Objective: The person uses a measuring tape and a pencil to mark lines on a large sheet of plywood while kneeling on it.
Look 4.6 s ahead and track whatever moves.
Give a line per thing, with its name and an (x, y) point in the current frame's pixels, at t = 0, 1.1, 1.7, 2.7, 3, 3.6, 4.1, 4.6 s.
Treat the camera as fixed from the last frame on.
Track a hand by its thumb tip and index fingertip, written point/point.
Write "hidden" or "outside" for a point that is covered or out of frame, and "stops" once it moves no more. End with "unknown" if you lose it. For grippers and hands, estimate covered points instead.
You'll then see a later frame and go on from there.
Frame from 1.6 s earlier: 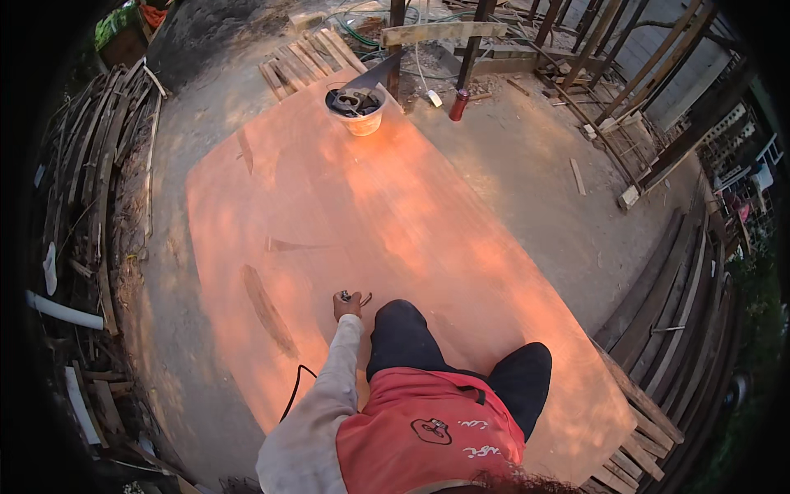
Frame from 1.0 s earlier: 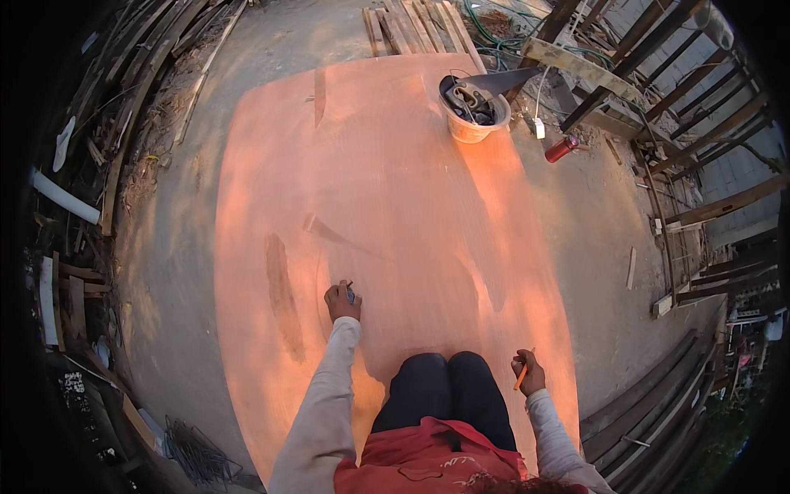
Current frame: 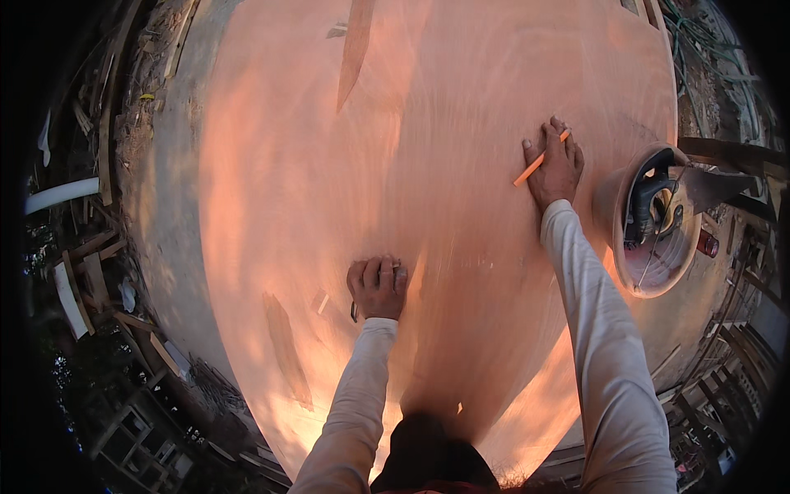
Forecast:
tape measure with wrist strap: (380, 269) (437, 6) (432, 11) outside outside stops
orange carpenter pencil: (541, 158) (540, 178) (557, 29) (566, 15) (562, 15) (561, 26) (574, 11) (611, 108)
left hand: (400, 267)/(391, 260) (454, 18)/(448, 6) (450, 34)/(445, 17) (458, 10)/outside (457, 4)/outside (456, 8)/outside (460, 7)/outside (365, 103)/(343, 104)
right hand: (530, 146)/(548, 129) (527, 166)/(544, 148) (546, 18)/(563, 9) (550, 10)/(564, 2) (547, 11)/(561, 2) (546, 21)/(558, 13) outside (589, 86)/(590, 66)

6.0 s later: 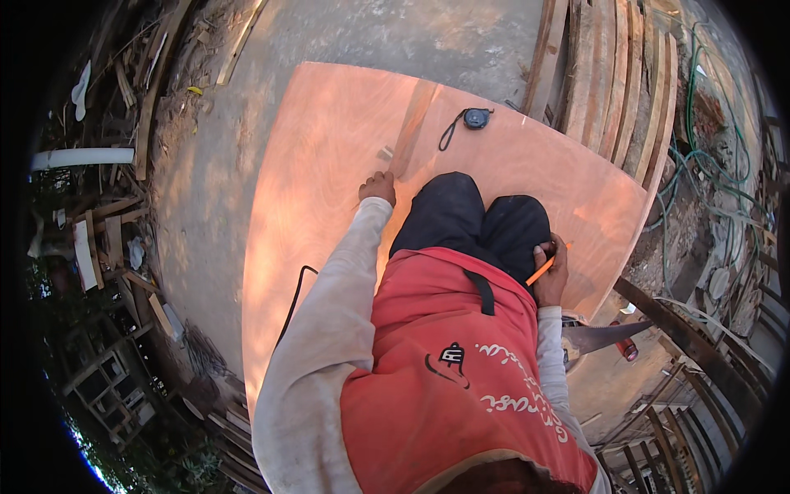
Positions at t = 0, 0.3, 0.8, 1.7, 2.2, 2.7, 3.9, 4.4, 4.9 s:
wide strip of wood veneer: (412, 127) (411, 121) (410, 119) (387, 21) (483, 14) stops
small veneer sliver: hidden hidden hidden hidden hidden (416, 98) (399, 39) (420, 64) (420, 64)
left hand: (388, 189)/(386, 180) (381, 177)/(381, 172) (380, 155)/(381, 153) (364, 38)/(365, 32) (418, 86)/(428, 68) (403, 100)/(419, 90) (424, 96)/(409, 86) (425, 93)/(419, 86) (395, 97)/(393, 93)

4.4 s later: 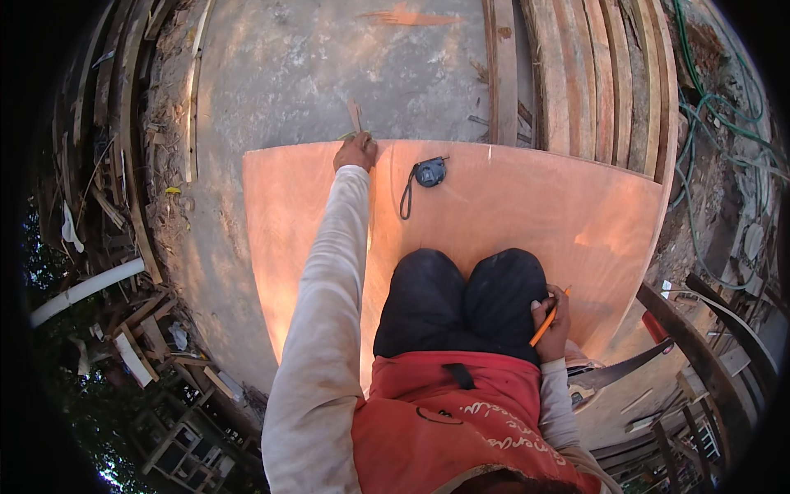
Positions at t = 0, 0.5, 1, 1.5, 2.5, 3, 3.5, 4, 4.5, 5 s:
tape measure with wrist strap: (430, 173) (430, 173) (430, 173) (430, 173) (469, 302) (468, 306) (465, 291) (472, 294) (486, 341) (481, 380)
orange carpenter pencil: (547, 321) (548, 320) (549, 319) (549, 317) (582, 347) (587, 401) (566, 388) (538, 426) (606, 420) (510, 341)
thin veneer splinter: hidden (358, 163) (269, 57) (299, 72) stops
plastic bucket of tools: (581, 382) (581, 382) (581, 382) (581, 382) (581, 382) (581, 382) (560, 400) (538, 427) outside outside
hand saw: (614, 372) (614, 372) (614, 372) (614, 372) (614, 372) (614, 372) (600, 367) (578, 407) (621, 442) (621, 442)
left hand: (374, 144)/(366, 136) (344, 160)/(341, 154) (279, 121)/(267, 109) (398, 185)/(384, 160) (474, 281)/(477, 269) (485, 274)/(484, 273) (471, 264)/(470, 258) (480, 268)/(479, 262) (498, 309)/(504, 301) (487, 365)/(504, 326)

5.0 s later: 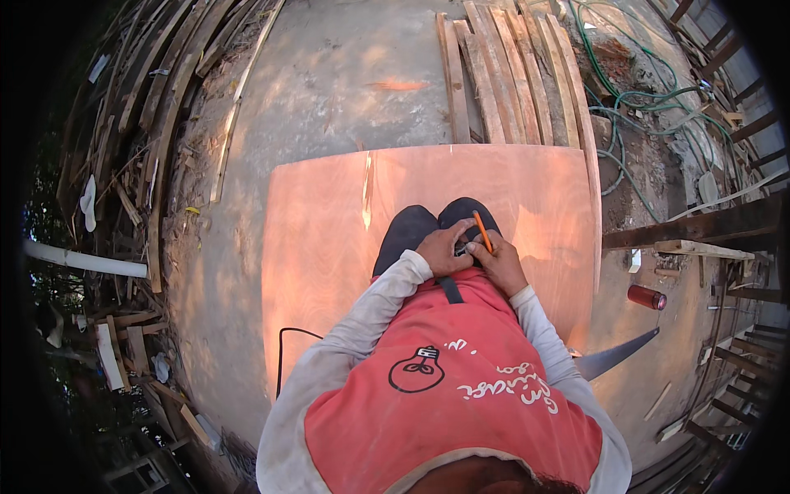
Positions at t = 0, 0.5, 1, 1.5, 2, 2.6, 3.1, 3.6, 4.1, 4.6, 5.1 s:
tape measure with wrist strap: (463, 246) (445, 239) (378, 232) (383, 230) (384, 227) (408, 196) (377, 187) (379, 174) (381, 170) (384, 164) (382, 162)
orange carpenter pencil: (483, 232) (542, 211) (434, 188) (437, 148) (406, 193) (518, 182) (553, 177) (546, 167) (541, 185) (531, 189) (508, 139)
left hand: (470, 259)/(475, 222) (454, 245)/(456, 233) (359, 218)/(367, 216) (366, 212)/(375, 213) (374, 207)/(380, 209) (418, 194)/(414, 194) (385, 186)/(383, 190) (385, 172)/(383, 175) (389, 169)/(386, 170) (391, 160)/(388, 161) (388, 160)/(387, 163)
right hand: (473, 245)/(476, 245) (520, 218)/(517, 222) (425, 189)/(424, 195) (439, 152)/(441, 147) (407, 202)/(409, 198) (504, 171)/(504, 181) (543, 171)/(541, 176) (531, 163)/(529, 167) (532, 175)/(523, 179) (516, 178)/(512, 184) (489, 141)/(490, 140)

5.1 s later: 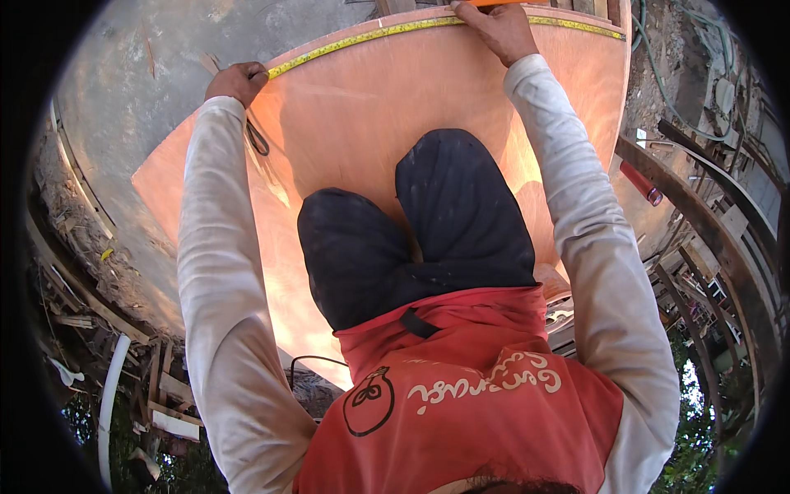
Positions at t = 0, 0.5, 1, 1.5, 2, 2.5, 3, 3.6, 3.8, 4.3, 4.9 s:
tape measure with wrist strap: (253, 79) (251, 78) (251, 78) (251, 78) (250, 80) (252, 79) (252, 80) (253, 79) (253, 78) (277, 106) (371, 154)
orange carpenter pencil: (504, 2) hidden hidden hidden hidden hidden (464, 9) (481, 2) outside (544, 146) (382, 151)
left hand: (261, 74)/(260, 74) (260, 77)/(257, 75) (260, 77)/(256, 77) (258, 77)/(256, 77) (259, 79)/(257, 76) (261, 81)/(259, 78) (261, 81)/(259, 79) (261, 80)/(258, 78) (260, 78)/(258, 76) (288, 102)/(285, 99) (341, 121)/(350, 119)
right hand: (459, 4)/outside (446, 7)/(450, 6) (443, 10)/(449, 8) (443, 10)/(448, 7) (442, 12)/(446, 9) (443, 11)/(446, 9) (442, 13)/(446, 11) (442, 13)/(447, 9) (439, 15)/(442, 12) (512, 131)/(503, 123) (374, 187)/(366, 132)

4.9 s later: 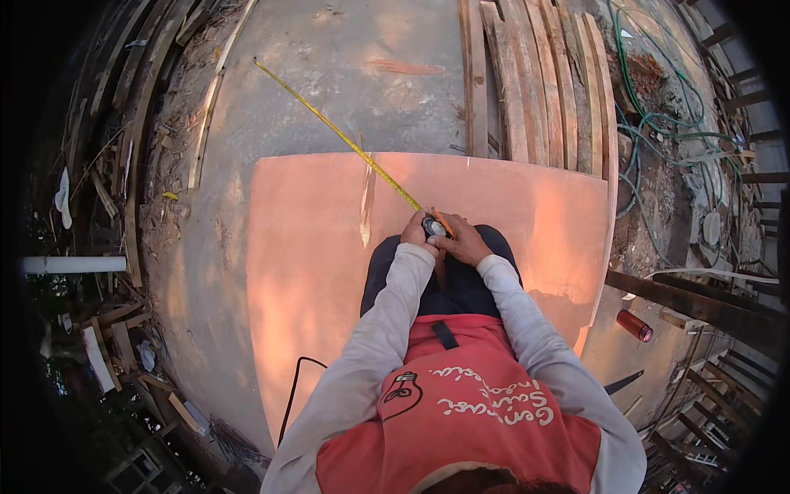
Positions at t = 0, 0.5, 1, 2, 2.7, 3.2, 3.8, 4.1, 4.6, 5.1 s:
tape measure with wrist strap: (434, 228) (441, 226) (433, 199) (524, 175) (530, 179) stops
orange carpenter pencil: (443, 224) (444, 217) (433, 192) (518, 173) (486, 167) (426, 168) (431, 156) (388, 158) (378, 167) (375, 168)
left hand: (422, 208)/(427, 210) (398, 205)/(398, 206) (398, 186)/(397, 186) (354, 169)/(352, 162) (357, 167)/(353, 163) (347, 165)/(345, 160) (343, 163)/(339, 161) stops
right hand: (432, 242)/(437, 213) (438, 234)/(437, 216) (429, 204)/(427, 187) (522, 181)/(515, 167) (474, 165)/(474, 153) (435, 164)/(430, 161) (424, 154)/(425, 150) (372, 150)/(373, 156) (360, 166)/(360, 161) (357, 166)/(360, 164)

